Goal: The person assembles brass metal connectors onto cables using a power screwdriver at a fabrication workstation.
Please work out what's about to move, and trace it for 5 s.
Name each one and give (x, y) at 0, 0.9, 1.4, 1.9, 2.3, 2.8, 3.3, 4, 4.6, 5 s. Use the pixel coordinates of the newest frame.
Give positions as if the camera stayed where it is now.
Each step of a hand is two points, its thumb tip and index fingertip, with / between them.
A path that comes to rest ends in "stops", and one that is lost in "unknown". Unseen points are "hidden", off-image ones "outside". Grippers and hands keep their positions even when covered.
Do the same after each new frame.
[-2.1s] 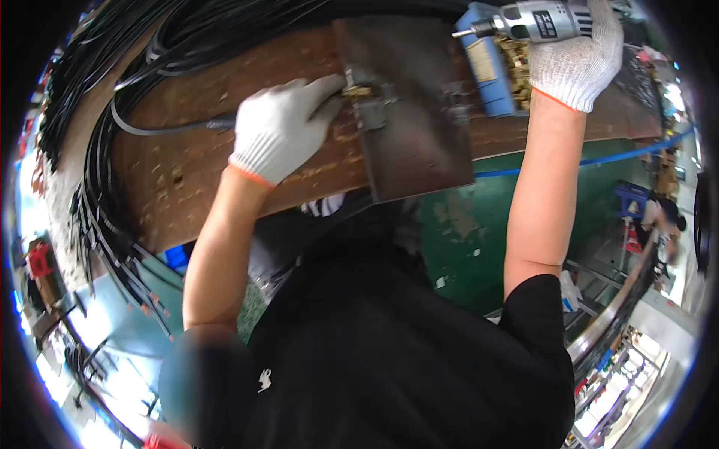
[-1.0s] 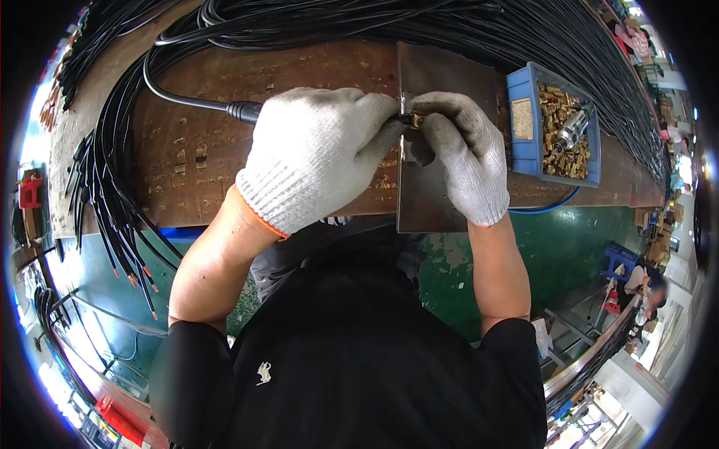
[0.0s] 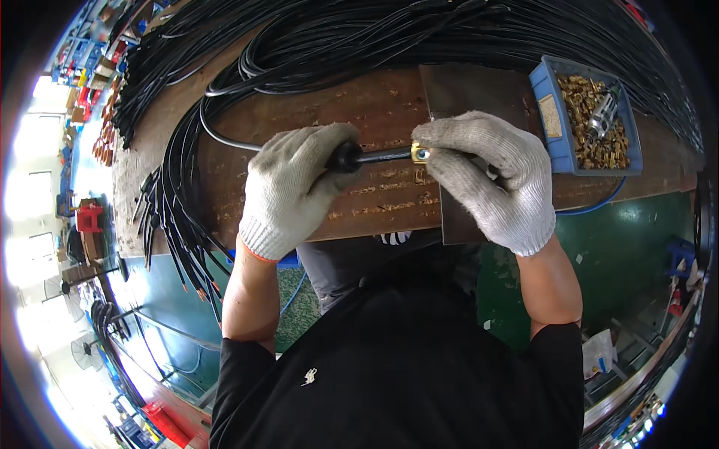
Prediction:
black cable with brass connector fitted: (340, 157) (397, 179) (421, 142) (398, 79) (382, 69) (308, 59) (344, 72) (310, 160) outside (425, 23)
steel fixture plate: (477, 152) (477, 152) (477, 152) (477, 152) (475, 155) (397, 172) stops
left hand: (349, 174)/(349, 137) (370, 186)/(381, 155) (375, 164)/(384, 134) (297, 15)/(375, 26) outside/(354, 28) (332, 29)/(357, 61) (371, 66)/(390, 62) (258, 127)/(322, 115) (262, 183)/(305, 159) (203, 234)/(198, 239)
right hand: (427, 166)/(421, 125) (424, 192)/(424, 178) (408, 164)/(415, 137) (439, 79)/(426, 84) (436, 158)/(442, 133) (353, 149)/(359, 127) (359, 54)/(340, 65) (319, 200)/(332, 129) outside (443, 25)/(450, 19)

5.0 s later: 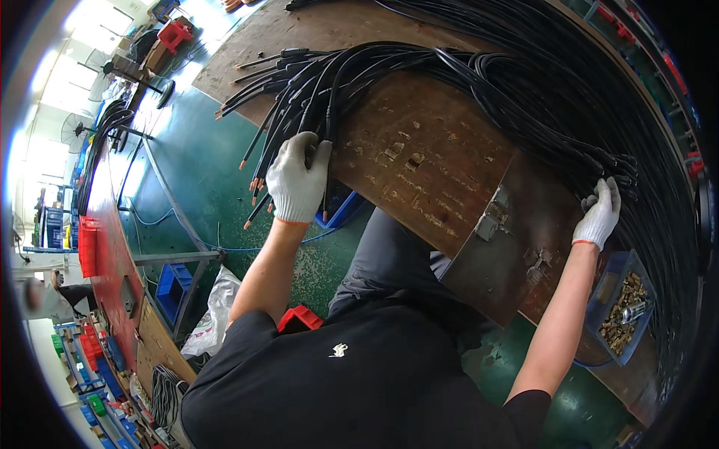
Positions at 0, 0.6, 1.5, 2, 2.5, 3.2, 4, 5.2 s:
black cable with rubber boot: (306, 126) (335, 97) (434, 154) (430, 150) (421, 153) (406, 148) (405, 148) (399, 147)
brass connector: hidden hidden hidden hidden hidden (567, 244) (516, 215) (491, 207)
left hand: (326, 144)/(313, 142) (339, 120)/(344, 117) (463, 207)/(455, 211) (466, 211)/(500, 204) (474, 210)/(488, 201) (464, 210)/(498, 207) (455, 201)/(504, 196) (474, 205)/(482, 194)
right hand: (602, 179)/(605, 177) (543, 184)/(541, 172) (488, 242)/(497, 237) (572, 264)/(573, 256) (609, 310)/(616, 300) (576, 247)/(572, 228) (525, 224)/(525, 204) (496, 215)/(500, 204)

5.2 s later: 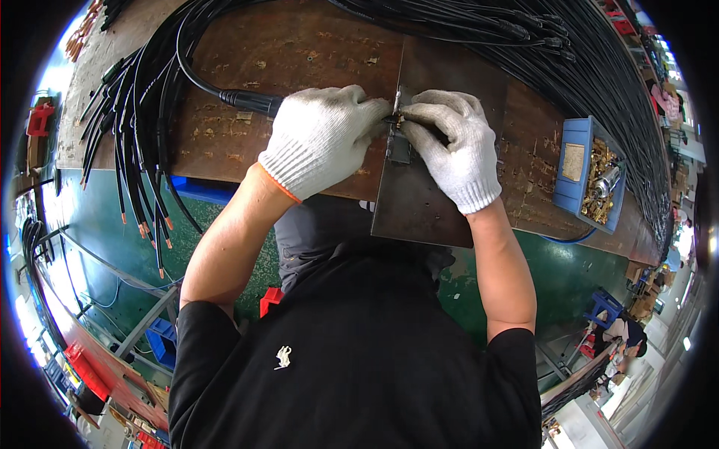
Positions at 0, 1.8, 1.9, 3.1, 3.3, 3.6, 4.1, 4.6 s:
silver pneumatic screwdriver: (607, 182) (598, 158) (559, 122) (499, 79) (486, 80) (475, 85) (626, 146) (599, 178)
black cable with rubber boot: (249, 102) (261, 95) (255, 97) (262, 95) (260, 95) (257, 97) (224, 104) (256, 87)
brass connector: (399, 118) (413, 120) (408, 120) (414, 126) (410, 125) (408, 124) (379, 106) (417, 118)
left hand: (376, 124)/(380, 106) (379, 122)/(386, 109) (376, 121)/(383, 108) (368, 120)/(376, 110) (372, 118)/(380, 109) (370, 117)/(378, 108) (358, 108)/(370, 88) (396, 117)/(410, 99)
right hand: (409, 125)/(409, 110) (653, 165)/(642, 114) (619, 114)/(601, 51) (405, 88)/(438, 37) (409, 75)/(439, 31) (406, 88)/(455, 58) (646, 110)/(639, 99) (610, 162)/(611, 167)

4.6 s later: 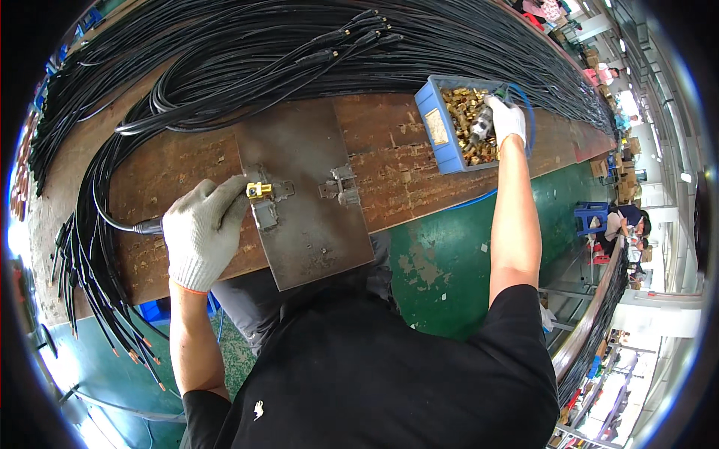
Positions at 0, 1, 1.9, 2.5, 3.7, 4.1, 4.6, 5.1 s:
black cable with rubber boot: (148, 227) (155, 222) (222, 199) (233, 207) (199, 126) (233, 112) (197, 119) (230, 205)
brass connector: (258, 190) (279, 171) (266, 187) (257, 198) hidden hidden hidden (246, 213)
left hand: (243, 198)/(246, 180) (235, 210)/(228, 176) (226, 217)/(217, 178) (227, 225)/(227, 187) (177, 88)/(220, 82) (262, 120)/(267, 118) (244, 113)/(256, 118) (172, 182)/(223, 165)
right hand: (488, 100)/(494, 103) (276, 159)/(267, 158) (276, 200)/(268, 173) (268, 208)/(263, 189) (260, 109)/(244, 111) (249, 95)/(235, 103) (271, 93)/(259, 100) (228, 243)/(225, 191)

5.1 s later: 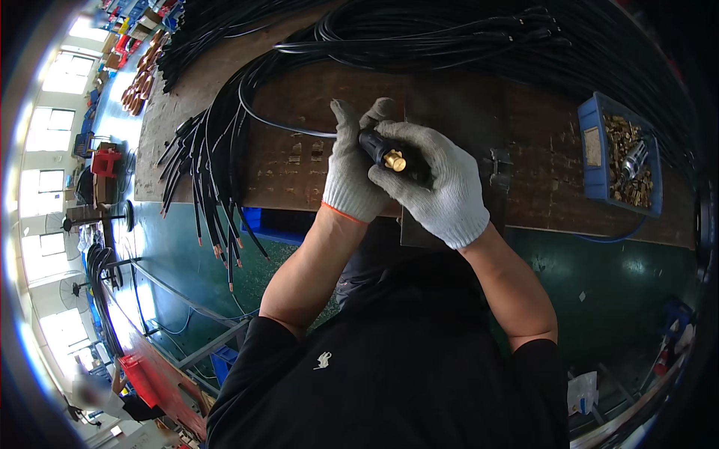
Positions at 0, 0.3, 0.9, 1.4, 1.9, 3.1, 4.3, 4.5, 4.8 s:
black cable with rubber boot: (380, 147) (411, 134) (491, 69) (453, 70) stops
black cable with rubber boot: hidden hidden (222, 185) (222, 185) (251, 187) (297, 163) (280, 163) (277, 163) (274, 165)
brass connector: (394, 161) (439, 142) hidden hidden (478, 68) stops
brass connector: hidden hidden hidden hidden hidden hidden (465, 132) (441, 136) (432, 140)
left hand: (326, 107)/(384, 108) (335, 105)/(394, 107) (274, 176)/(267, 172) (277, 228)/(247, 237) (306, 229)/(321, 241) (378, 191)/(396, 173) (376, 165)/(408, 137) (380, 160)/(405, 132) (379, 160)/(403, 132)
right hand: (370, 179)/(385, 129) (397, 143)/(406, 113) (518, 54)/(524, 49) (410, 153)/(402, 140) (357, 245)/(351, 215) (458, 187)/(460, 182) (489, 129)/(476, 118) (464, 134)/(448, 120) (454, 138)/(437, 126)

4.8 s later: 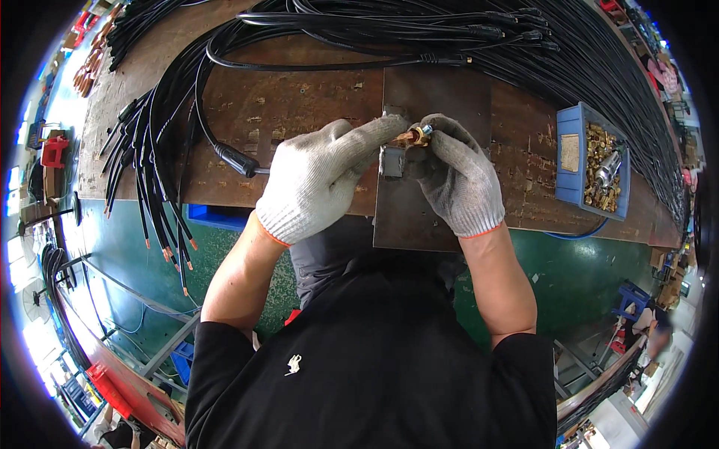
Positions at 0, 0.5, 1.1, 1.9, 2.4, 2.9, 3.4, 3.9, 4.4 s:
silver pneumatic screwdriver: (609, 167) (609, 167) (609, 167) (609, 167) (614, 166) (639, 172) (470, 101) (437, 83) (458, 70)
brass connector: (420, 135) (414, 142) (391, 139) (390, 142) (401, 138) stops
left hand: (357, 152)/(389, 122) (359, 166)/(390, 134) (369, 145)/(372, 132) (363, 146)/(366, 137) (370, 143)/(373, 132) stops
right hand: (444, 134)/(428, 120) (432, 141)/(421, 128) (403, 139)/(400, 129) (446, 123)/(453, 113) (605, 155)/(610, 154) (669, 173)/(666, 156) (510, 100)/(510, 61) (414, 118)/(399, 57) (461, 65)/(434, 54)

